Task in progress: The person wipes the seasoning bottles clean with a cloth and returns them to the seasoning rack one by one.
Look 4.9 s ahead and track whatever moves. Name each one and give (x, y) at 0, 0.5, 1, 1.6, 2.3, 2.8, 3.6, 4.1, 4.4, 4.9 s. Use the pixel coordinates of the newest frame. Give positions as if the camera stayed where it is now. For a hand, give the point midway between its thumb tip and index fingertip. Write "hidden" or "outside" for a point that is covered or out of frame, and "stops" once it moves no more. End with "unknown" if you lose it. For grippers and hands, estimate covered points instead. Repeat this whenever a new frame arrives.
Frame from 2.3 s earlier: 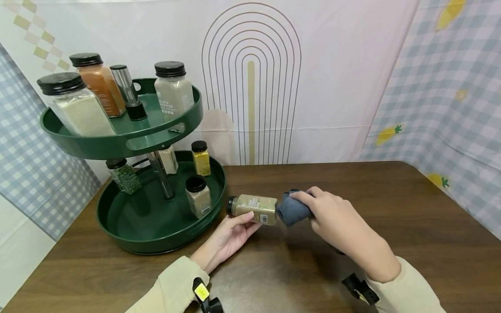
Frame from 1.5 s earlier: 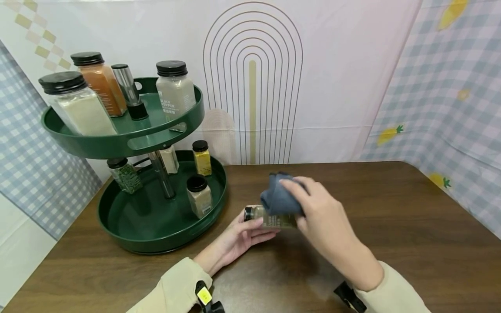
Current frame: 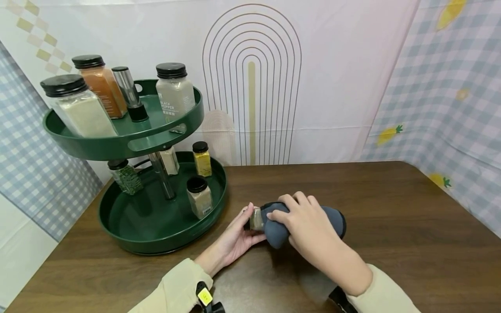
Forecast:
black-lidded jar of olive-tan seasoning: (257, 218) (267, 217) (253, 221) (269, 218) (273, 233) (269, 227) (280, 244) (273, 227) (265, 208) (267, 221)
rolled blue-gray cloth: (289, 223) (313, 216) (283, 229) (318, 212) (282, 208) (296, 224) (275, 220) (303, 219) (305, 203) (294, 203)
left hand: (259, 205) (257, 204) (260, 207) (259, 208) (271, 231) (271, 228) (274, 227) (269, 219) (262, 208) (272, 224)
right hand: (282, 221) (303, 212) (275, 227) (314, 209) (286, 209) (296, 222) (280, 217) (309, 215) (316, 203) (303, 201)

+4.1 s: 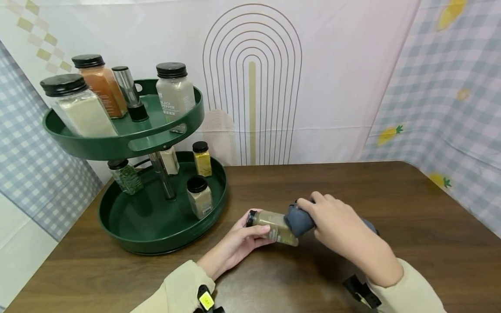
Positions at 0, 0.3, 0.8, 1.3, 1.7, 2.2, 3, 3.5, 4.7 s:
black-lidded jar of olive-tan seasoning: (273, 227) (265, 208) (267, 221) (270, 233) (262, 242) (267, 242) (276, 240) (263, 235) (255, 222)
rolled blue-gray cloth: (303, 219) (305, 203) (294, 203) (287, 207) (285, 219) (290, 228) (290, 214) (291, 222) (287, 221)
left hand: (269, 219) (262, 208) (272, 224) (275, 223) (278, 229) (280, 232) (282, 235) (280, 233) (262, 210)
right hand: (309, 215) (316, 203) (303, 201) (297, 205) (280, 216) (272, 237) (290, 213) (284, 226) (277, 226)

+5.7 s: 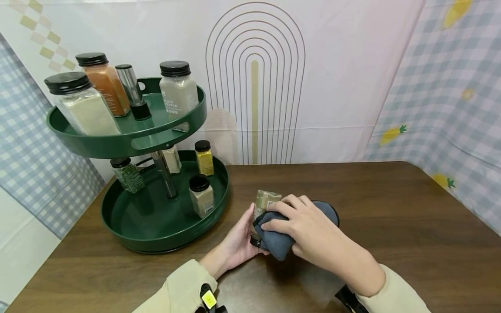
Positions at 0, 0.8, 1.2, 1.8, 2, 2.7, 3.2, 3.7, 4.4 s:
black-lidded jar of olive-tan seasoning: (261, 210) (272, 226) (274, 243) (280, 229) (279, 228) (280, 231) (283, 231) (281, 233) (281, 237)
rolled blue-gray cloth: (287, 229) (306, 194) (285, 214) (321, 204) (311, 195) (301, 205) (302, 198) (297, 209) (290, 208)
left hand: (265, 209) (277, 219) (279, 223) (281, 229) (281, 229) (283, 228) stops
right hand: (280, 230) (316, 192) (295, 210) (318, 201) (319, 194) (312, 203) (311, 198) (309, 208) (303, 207)

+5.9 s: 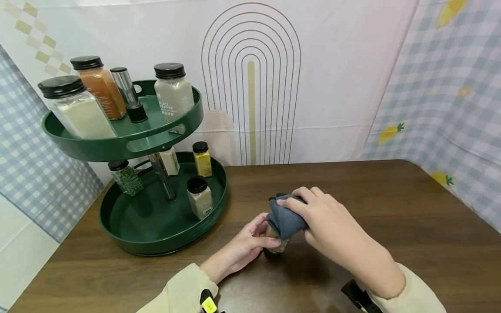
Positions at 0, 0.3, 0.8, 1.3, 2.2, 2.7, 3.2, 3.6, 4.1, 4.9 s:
black-lidded jar of olive-tan seasoning: (276, 241) (278, 233) (279, 234) (281, 235) (278, 234) (278, 231) (279, 229) (271, 229) stops
rolled blue-gray cloth: (288, 217) (298, 214) (294, 205) (296, 212) (290, 208) (302, 214) (304, 213) (291, 202) (297, 215) (296, 216)
right hand: (298, 212) (307, 210) (302, 202) (306, 209) (298, 204) (313, 210) (315, 208) (295, 201) (305, 211) (305, 211)

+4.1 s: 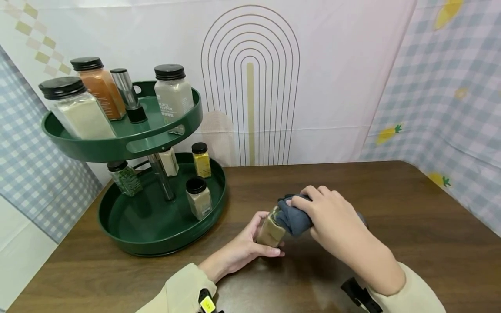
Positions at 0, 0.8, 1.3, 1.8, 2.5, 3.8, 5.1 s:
rolled blue-gray cloth: (296, 216) (295, 217) (309, 199) (283, 219) (305, 192) (286, 210) (304, 214)
left hand: (280, 233) (280, 231) (276, 219) (283, 234) (280, 226) (280, 227) (286, 239)
right hand: (304, 212) (304, 212) (317, 194) (292, 207) (314, 186) (295, 203) (312, 211)

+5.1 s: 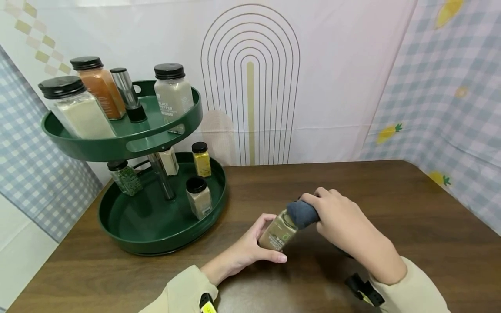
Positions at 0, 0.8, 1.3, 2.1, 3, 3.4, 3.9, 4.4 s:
black-lidded jar of olive-tan seasoning: (278, 233) (273, 232) (276, 224) (252, 211) (164, 199) (148, 201) (145, 210) (167, 215)
rolled blue-gray cloth: (305, 213) (295, 215) (312, 208) (323, 221) (328, 230) stops
left hand: (286, 238) (283, 235) (282, 230) (253, 203) (172, 184) (156, 184) (154, 200) (176, 208)
right hand: (312, 211) (303, 211) (319, 204) (311, 212) (239, 234) (181, 245) (177, 244) (205, 224)

